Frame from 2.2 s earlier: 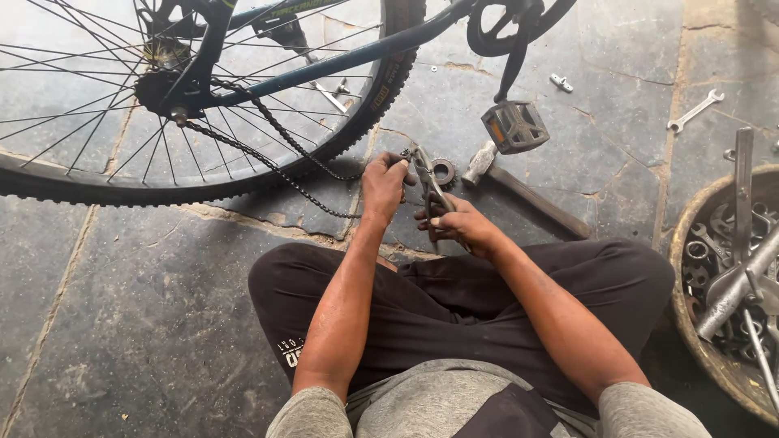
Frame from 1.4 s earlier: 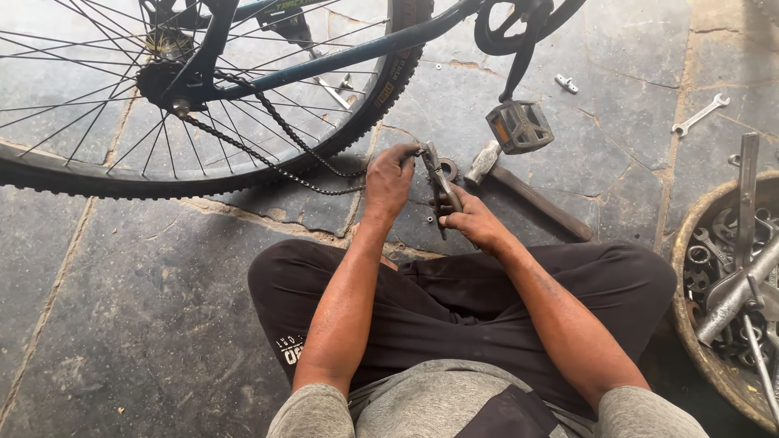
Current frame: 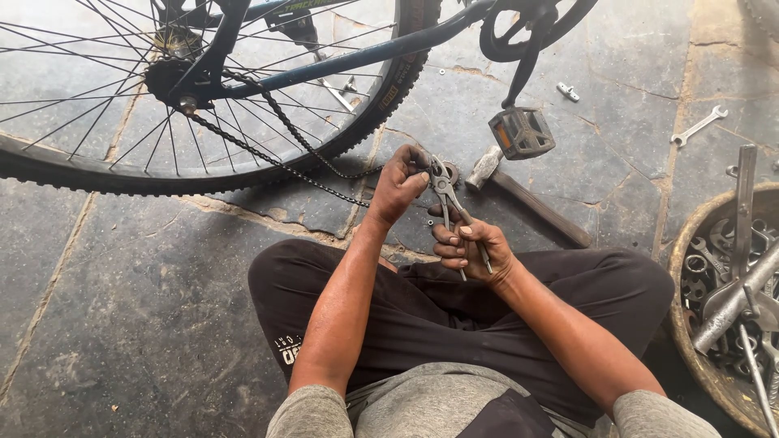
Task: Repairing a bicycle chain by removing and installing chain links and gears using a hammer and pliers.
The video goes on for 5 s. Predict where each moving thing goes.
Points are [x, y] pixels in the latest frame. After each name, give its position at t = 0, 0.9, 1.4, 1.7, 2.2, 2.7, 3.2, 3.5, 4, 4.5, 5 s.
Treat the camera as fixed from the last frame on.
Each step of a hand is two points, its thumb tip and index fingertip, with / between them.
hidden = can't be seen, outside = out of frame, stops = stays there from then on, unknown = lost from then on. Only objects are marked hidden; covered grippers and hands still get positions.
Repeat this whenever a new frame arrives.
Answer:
metal pliers: [449, 203] [469, 169] [459, 156] stops
black bicycle chain: [282, 168] [299, 159] [307, 165] [307, 171] [315, 164] [310, 169] [308, 169] [306, 171] [306, 183] [310, 182] [314, 192]
left hand: [425, 177]/[423, 164] [428, 170]/[427, 172] [439, 179]/[439, 180] [426, 170]/[426, 171] [443, 179]/[442, 179] [441, 180]/[445, 181] [444, 183]/[443, 184] [443, 183]/[441, 183] [439, 194]/[440, 192] [441, 195]/[441, 187] [433, 199]/[424, 193]
right hand: [465, 231]/[432, 210] [462, 194]/[476, 172] [455, 185]/[456, 181] [451, 195]/[455, 191] [456, 187]/[457, 174] [453, 185]/[452, 178] [452, 189]/[450, 181] [451, 193]/[450, 180] [445, 199]/[446, 192] stops

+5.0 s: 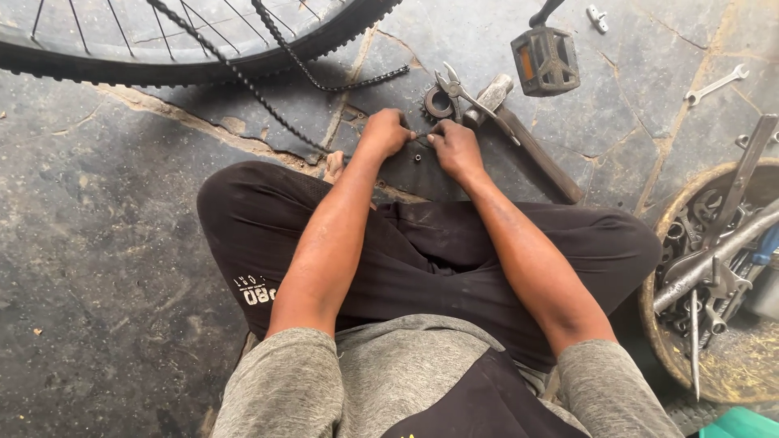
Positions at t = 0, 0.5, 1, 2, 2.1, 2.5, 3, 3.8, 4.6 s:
hammer with wooden handle: [523, 136] [523, 136] [519, 120] [599, 90] [578, 105] [469, 131] [460, 121] [461, 115] [456, 116]
black bicycle chain: [274, 113] [269, 118] [289, 125] [293, 117] [297, 120] [300, 125] [302, 130] [303, 128] [296, 125]
left hand: [414, 136]/[404, 127] [406, 133]/[397, 122] [403, 131]/[406, 123] [401, 119]/[405, 113] [400, 116]/[404, 111] stops
right hand: [429, 135]/[435, 131] [437, 124]/[444, 123] [516, 117]/[552, 93] [593, 119]/[616, 114] [589, 139]/[610, 128] [492, 156]/[502, 133] [474, 149]/[482, 126] [472, 143]/[481, 118] [474, 144]/[482, 118]

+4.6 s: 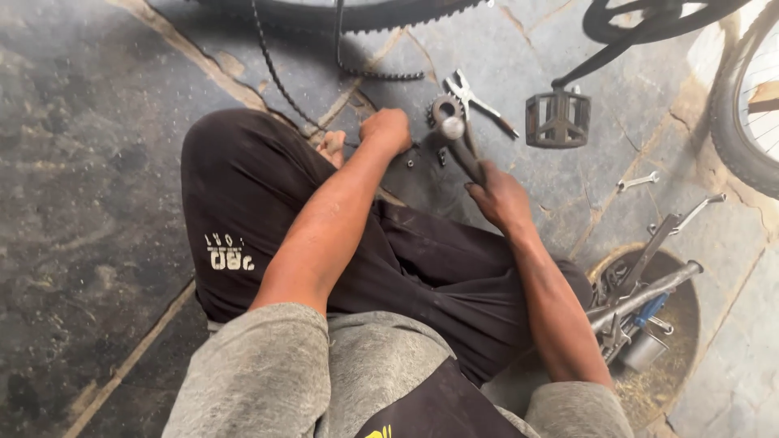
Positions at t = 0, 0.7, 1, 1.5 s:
hammer with wooden handle: [465, 156] [489, 167] [488, 174] [478, 177]
black bicycle chain: [287, 97] [292, 95] [295, 92] [275, 62]
left hand: [398, 137]/[397, 128] [398, 136]/[398, 131] [397, 128]/[396, 124] [390, 114]/[392, 106]
right hand: [468, 184]/[479, 165] [495, 194]/[502, 178] [489, 182]/[495, 170] [468, 201]/[472, 184]

